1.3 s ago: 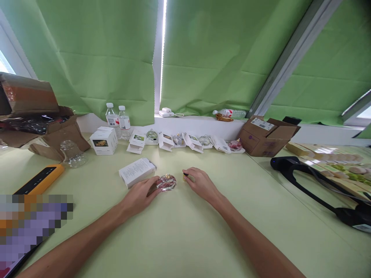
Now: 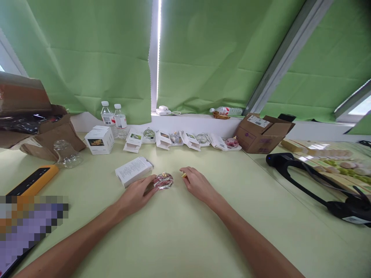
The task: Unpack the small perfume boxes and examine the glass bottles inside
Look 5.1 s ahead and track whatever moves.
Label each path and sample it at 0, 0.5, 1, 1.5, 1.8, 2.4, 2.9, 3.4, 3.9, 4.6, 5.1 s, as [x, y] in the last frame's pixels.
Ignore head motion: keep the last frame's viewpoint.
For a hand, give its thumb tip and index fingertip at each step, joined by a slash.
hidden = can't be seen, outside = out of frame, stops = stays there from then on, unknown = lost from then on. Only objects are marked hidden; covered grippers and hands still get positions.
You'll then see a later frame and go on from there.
gold perfume cap: [184, 175] [188, 171] [195, 170] stops
tiny gold spray nozzle: hidden [184, 177] [184, 177] hidden hidden hidden hidden [172, 175] [166, 175] [168, 178] [167, 179]
left hand: [157, 188]/[159, 181] [157, 188]/[159, 180] [157, 188]/[159, 180] [157, 188]/[159, 181] [157, 188]/[159, 180] [157, 188]/[160, 181] [157, 188]/[159, 181] [157, 189]/[160, 182] [158, 189]/[161, 183] [160, 192]/[163, 186] [161, 194]/[164, 188]
right hand: [187, 178]/[180, 174] [189, 174]/[184, 168] [196, 173]/[194, 169] [184, 173]/[182, 163] [182, 179]/[176, 174] [178, 183]/[172, 174] [189, 181]/[178, 181] [176, 177]/[171, 175] [174, 180]/[166, 176] stops

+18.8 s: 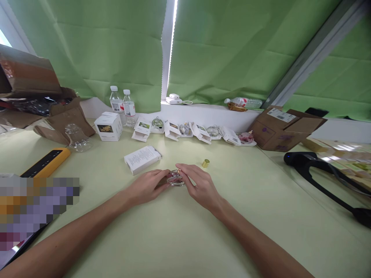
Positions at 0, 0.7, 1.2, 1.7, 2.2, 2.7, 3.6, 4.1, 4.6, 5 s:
right hand: [184, 175]/[176, 166] [185, 176]/[176, 165] [185, 175]/[177, 164] [185, 175]/[175, 166] [181, 173]/[176, 167] [183, 174]/[176, 166] [182, 173]/[178, 171] [181, 171]/[184, 176] [182, 171]/[184, 179] [182, 173]/[181, 174]

